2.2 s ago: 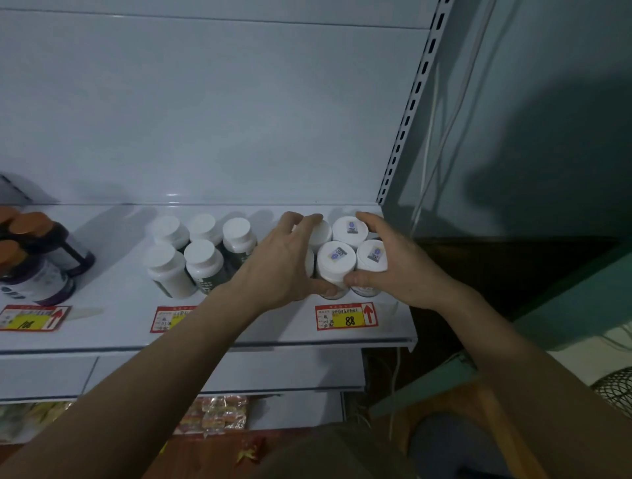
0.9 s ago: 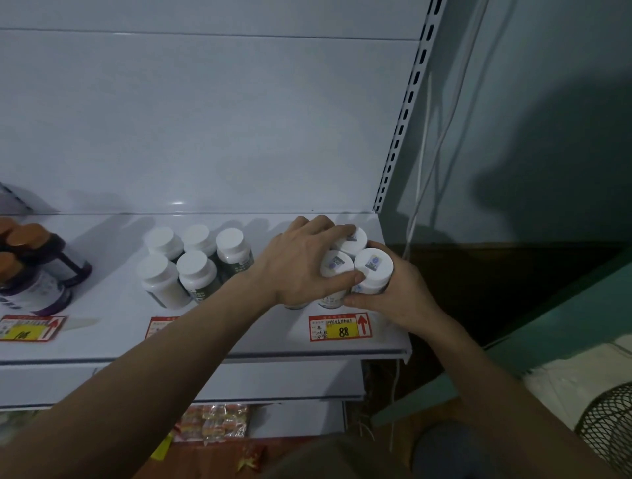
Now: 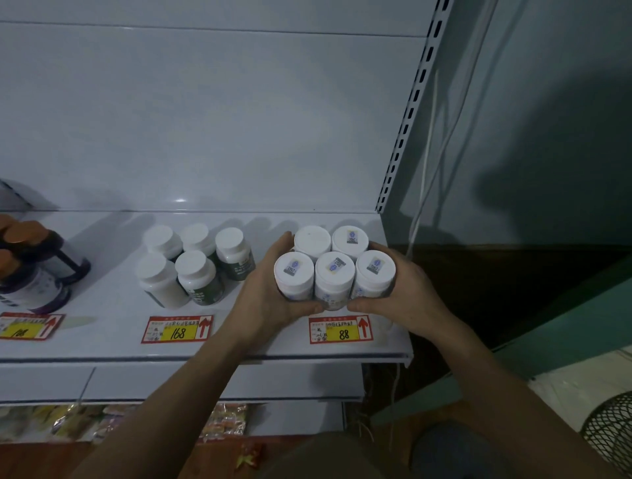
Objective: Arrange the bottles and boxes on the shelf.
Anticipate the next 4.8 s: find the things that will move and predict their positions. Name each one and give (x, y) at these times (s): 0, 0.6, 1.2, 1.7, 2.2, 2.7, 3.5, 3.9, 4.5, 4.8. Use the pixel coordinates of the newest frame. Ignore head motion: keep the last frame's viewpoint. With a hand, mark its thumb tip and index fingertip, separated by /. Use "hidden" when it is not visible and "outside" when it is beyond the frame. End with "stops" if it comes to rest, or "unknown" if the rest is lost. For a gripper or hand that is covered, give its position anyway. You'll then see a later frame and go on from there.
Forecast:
bunch of white jars: (334, 267) (335, 266) (337, 269) (308, 280) stops
white bottle with green label: (199, 277) (199, 277) (199, 277) (199, 277) (199, 277) (193, 279) (194, 281) (192, 282) (178, 283) (180, 282)
left hand: (327, 312)/(300, 236) (332, 306)/(306, 239) (332, 311)/(298, 234) (202, 238)/(202, 196) (115, 239)/(132, 214) (142, 274)/(166, 261) (139, 271)/(159, 255) (135, 275)/(154, 256) stops
right hand: (348, 306)/(357, 246) (345, 301)/(357, 248) (348, 312)/(361, 249) (337, 236)/(332, 197) (213, 236)/(207, 208) (175, 277)/(178, 252) (184, 279)/(175, 253) (181, 279)/(173, 253) (167, 281)/(160, 252) (230, 236)/(224, 215)

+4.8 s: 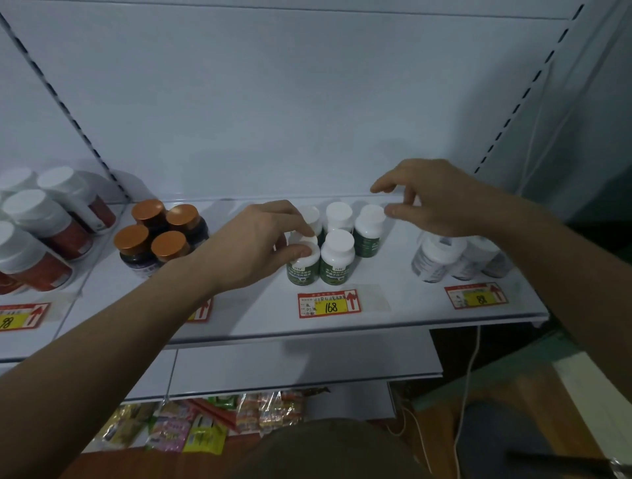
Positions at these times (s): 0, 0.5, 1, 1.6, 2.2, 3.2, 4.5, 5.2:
white bottle with green label: (368, 231) (373, 239) (369, 253) (370, 254) (370, 254) (370, 254) (369, 248) (364, 252)
left hand: (309, 250)/(312, 235) (309, 249)/(311, 234) (307, 249)/(311, 236) (302, 234)/(304, 223) (311, 209)/(315, 197) (313, 212)/(316, 197) (327, 284)/(307, 221) (338, 277)/(307, 229)
right hand: (385, 210)/(373, 191) (371, 232)/(370, 207) (380, 255)/(361, 230) (373, 217)/(368, 198) (337, 205)/(334, 194) (355, 220)/(328, 213) (353, 274)/(352, 216) (340, 276)/(354, 227)

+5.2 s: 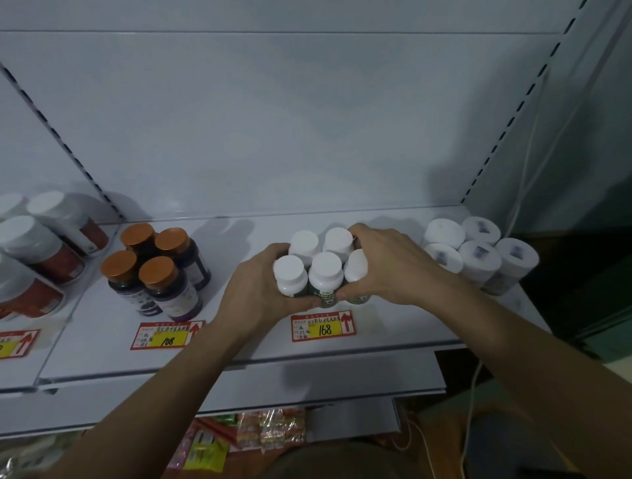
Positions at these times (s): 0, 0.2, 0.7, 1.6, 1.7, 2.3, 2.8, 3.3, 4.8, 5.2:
white bottle with green label: (291, 277) (289, 279) (283, 287) stops
white bottle with green label: (326, 277) (324, 279) (306, 286) stops
white bottle with green label: (357, 273) (355, 275) (344, 279) stops
white bottle with green label: (304, 247) (302, 249) (286, 254) stops
dark bottle with orange cap: (170, 288) (170, 288) (170, 288) (170, 288) (170, 288) (170, 288) (135, 289) (167, 291) stops
dark bottle with orange cap: (184, 257) (184, 257) (184, 257) (184, 257) (184, 257) (163, 244) (113, 250) stops
left hand: (330, 300)/(299, 249) (326, 303)/(297, 251) (308, 311)/(270, 235) (73, 257)/(90, 222) (79, 244)/(102, 213) (122, 240)/(138, 232) (97, 266)/(112, 254) (108, 283)/(121, 263) (117, 284)/(124, 264) (120, 290)/(124, 264)
right hand: (332, 299)/(346, 246) (331, 301)/(345, 249) (359, 302)/(357, 215) (176, 230)/(173, 216) (171, 220)/(166, 209) (180, 250)/(160, 237) (132, 271)/(134, 256) (167, 290)/(161, 271) (140, 289)/(163, 263) (161, 285)/(156, 263)

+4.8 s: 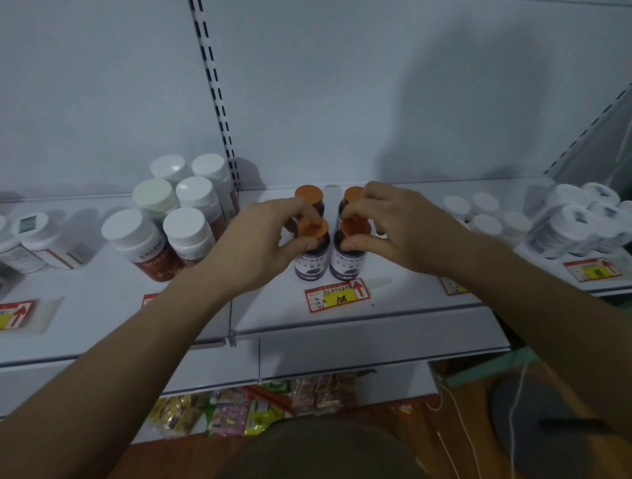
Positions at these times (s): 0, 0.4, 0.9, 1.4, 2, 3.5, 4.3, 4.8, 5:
left hand: (316, 239)/(317, 221) (314, 245)/(316, 220) (315, 246)/(318, 221) (302, 208)/(312, 195) (309, 202)/(323, 185) (309, 188)/(315, 177) (324, 287)/(297, 201) (325, 283)/(312, 220) (326, 283)/(313, 221)
right hand: (344, 242)/(345, 220) (354, 240)/(339, 221) (354, 241)/(336, 220) (377, 185)/(357, 171) (364, 175)/(346, 167) (363, 192)/(338, 181) (351, 278)/(338, 208) (345, 275)/(341, 214) (348, 276)/(342, 215)

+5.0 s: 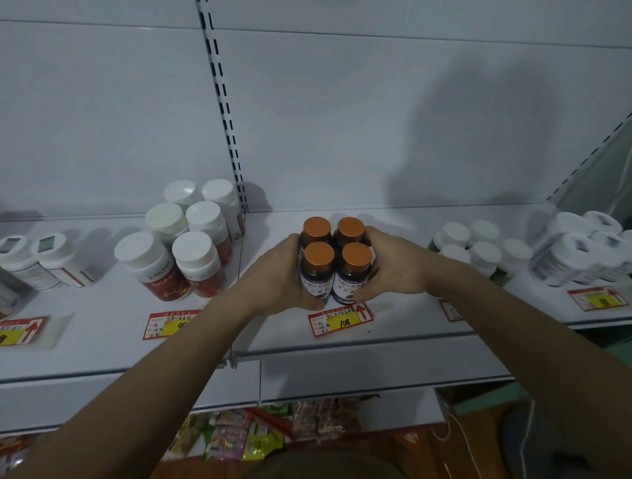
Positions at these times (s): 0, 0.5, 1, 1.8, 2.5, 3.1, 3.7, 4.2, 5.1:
dark bottle with orange cap: (352, 274) (352, 273) (334, 270) stops
dark bottle with orange cap: (316, 232) (316, 231) (296, 240) stops
white bottle with red label: (152, 265) (152, 265) (152, 265) (130, 268) (131, 270) (144, 272) (154, 273) (158, 269) (158, 269)
white bottle with red label: (199, 263) (199, 263) (181, 264) (156, 266) (163, 265) (176, 267) (187, 270) (198, 269) (198, 269)
left hand: (328, 306)/(316, 245) (329, 308)/(314, 244) (283, 273)/(267, 232) (137, 262)/(139, 233) (133, 264)/(135, 240) (133, 258)/(140, 238) (143, 257)/(149, 240) (155, 218)/(167, 202) (157, 216)/(161, 214)
right hand: (349, 300)/(344, 239) (351, 302)/(346, 239) (352, 221)/(343, 179) (177, 264)/(184, 237) (178, 269)/(180, 241) (185, 262)/(182, 243) (181, 272)/(178, 246) (176, 214)/(196, 203) (186, 221)/(191, 212)

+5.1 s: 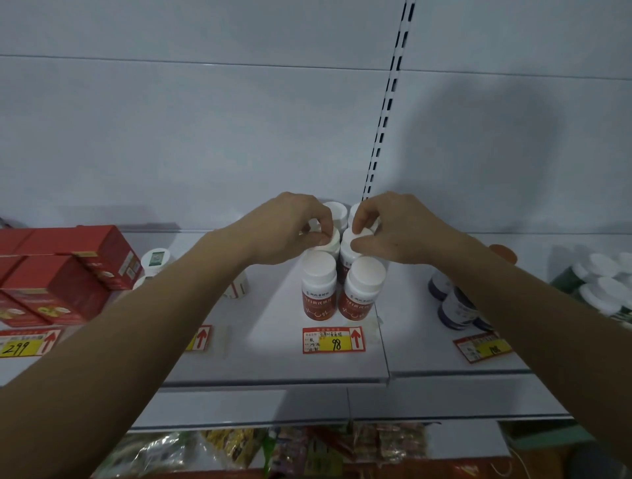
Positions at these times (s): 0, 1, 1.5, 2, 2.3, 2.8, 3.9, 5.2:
white bottle with red label: (336, 214) (336, 214) (336, 214) (336, 214) (336, 214) (336, 214) (312, 221) (308, 220)
left hand: (327, 237)/(327, 234) (330, 321)/(323, 256) (323, 325)/(315, 260) (321, 332)/(322, 256) (322, 332)/(322, 258) (310, 223)/(310, 207) (319, 214)/(316, 197) (316, 212)/(318, 198)
right hand: (351, 242)/(354, 234) (361, 321)/(351, 253) (355, 325)/(343, 250) (352, 326)/(343, 255) (355, 328)/(344, 253) (394, 233)/(386, 208) (360, 222)/(348, 200) (345, 212)/(335, 204)

